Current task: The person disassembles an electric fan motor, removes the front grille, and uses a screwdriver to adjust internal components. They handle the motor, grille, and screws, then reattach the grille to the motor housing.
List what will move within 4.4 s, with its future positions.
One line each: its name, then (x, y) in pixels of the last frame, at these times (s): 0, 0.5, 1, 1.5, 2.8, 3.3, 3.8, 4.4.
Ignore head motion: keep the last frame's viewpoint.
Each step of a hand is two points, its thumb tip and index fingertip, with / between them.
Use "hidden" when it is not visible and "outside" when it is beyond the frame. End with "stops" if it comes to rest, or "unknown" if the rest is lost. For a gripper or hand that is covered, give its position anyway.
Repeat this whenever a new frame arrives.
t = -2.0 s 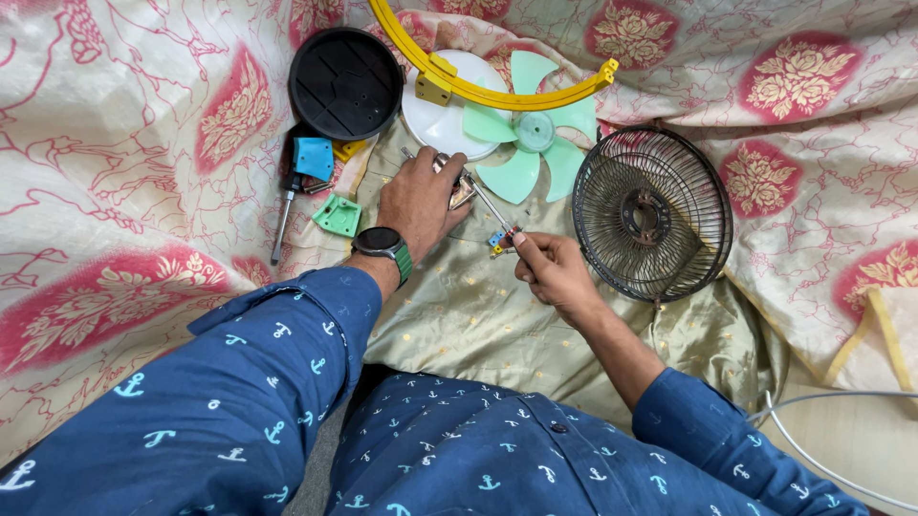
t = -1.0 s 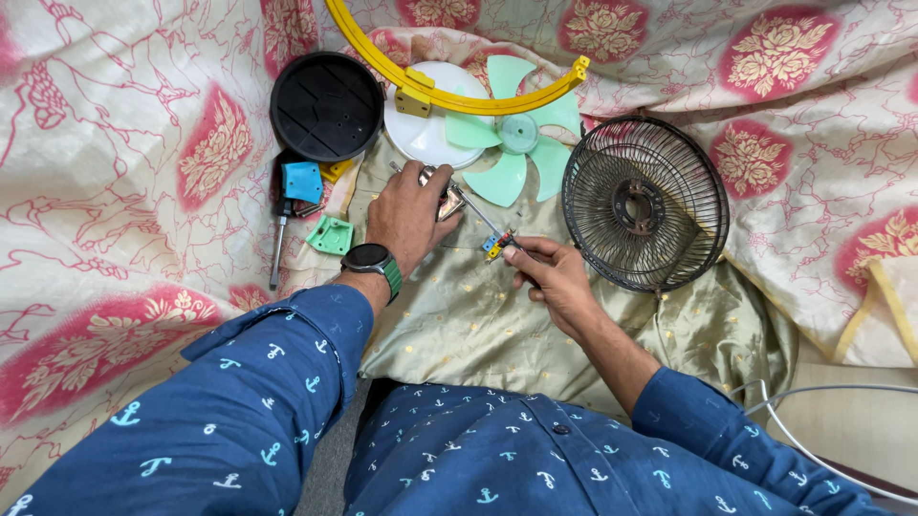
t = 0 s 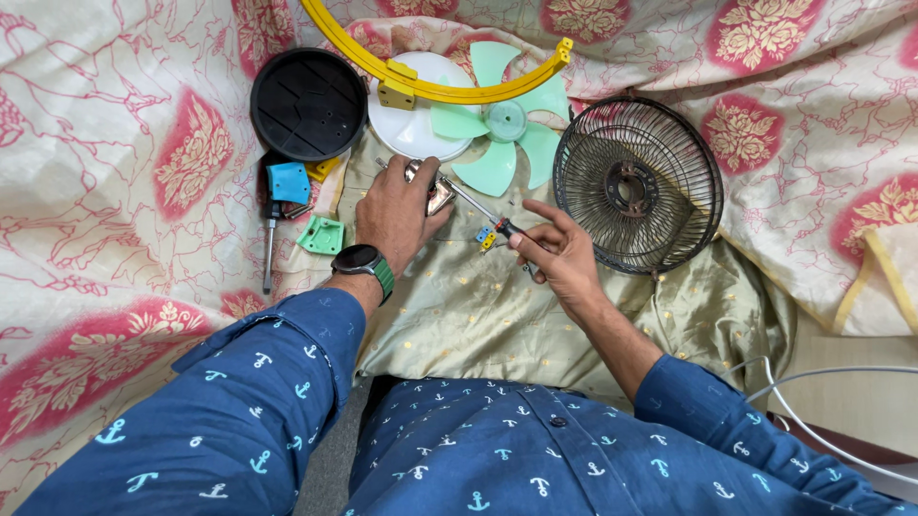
right hand: (515, 242)/(527, 204) (531, 222)/(520, 201) (544, 209)/(519, 203) (528, 220)/(513, 205) (523, 228)/(513, 204) (521, 228)/(514, 201) (527, 224)/(503, 208) (503, 241)/(512, 205)

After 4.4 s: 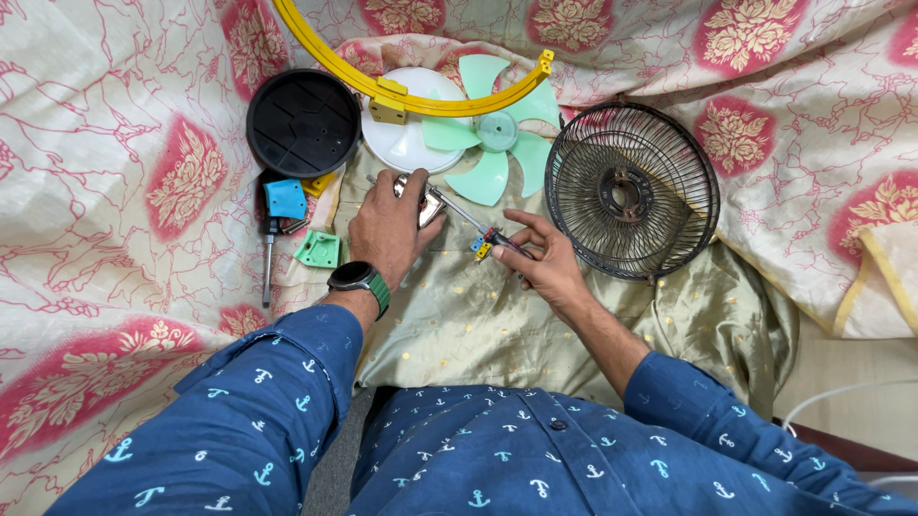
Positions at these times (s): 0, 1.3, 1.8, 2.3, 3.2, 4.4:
right hand: (499, 252)/(507, 216) (515, 248)/(518, 209) (520, 240)/(499, 227) (513, 243)/(505, 217) (518, 236)/(498, 223) (510, 240)/(501, 217)

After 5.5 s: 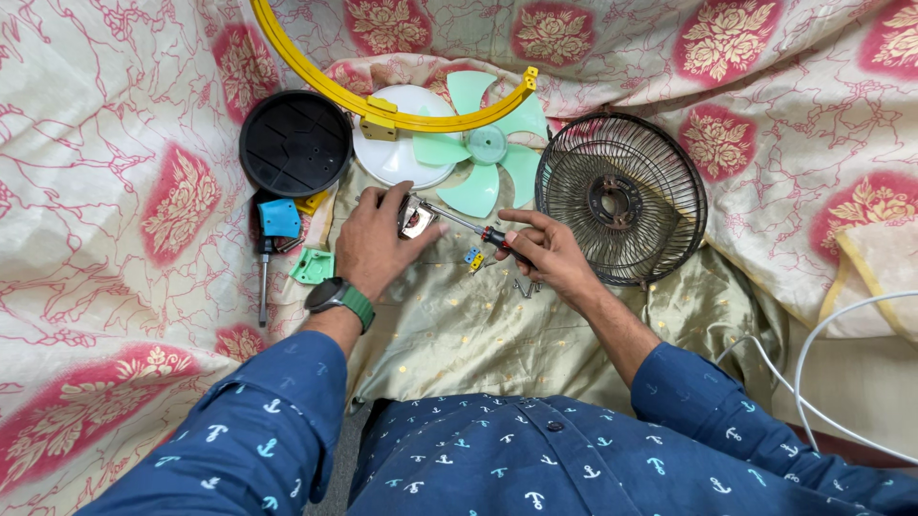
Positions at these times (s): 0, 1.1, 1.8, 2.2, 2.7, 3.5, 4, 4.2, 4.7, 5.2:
red and black handled screwdriver: (482, 231) (487, 217) (487, 216) (487, 215) stops
left hand: (437, 227)/(405, 188) (404, 184)/(396, 182) (404, 183)/(395, 181) (405, 182)/(393, 182) (403, 185)/(394, 183) (405, 181)/(392, 183) (402, 180)/(390, 181) (396, 173)/(389, 178) (401, 179)/(393, 181) (404, 179)/(392, 183)
right hand: (509, 236)/(499, 214) (514, 227)/(510, 203) (511, 227)/(509, 200) (509, 229)/(507, 199) (511, 227)/(509, 198) (515, 220)/(507, 201) (511, 220)/(506, 195) (509, 229)/(506, 195) (511, 230)/(507, 192) (515, 218)/(508, 194)

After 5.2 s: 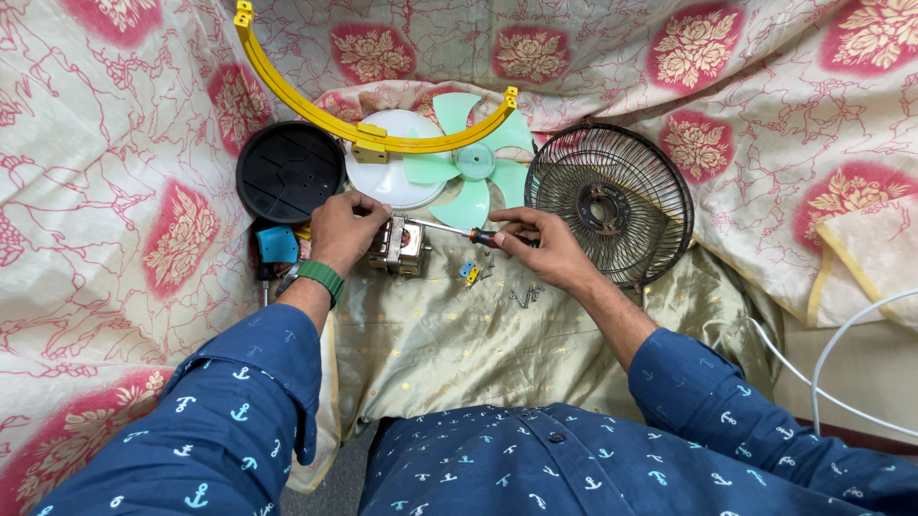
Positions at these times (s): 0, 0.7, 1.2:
right hand: (497, 239)/(489, 216) (494, 255)/(488, 217) (495, 258)/(488, 220)

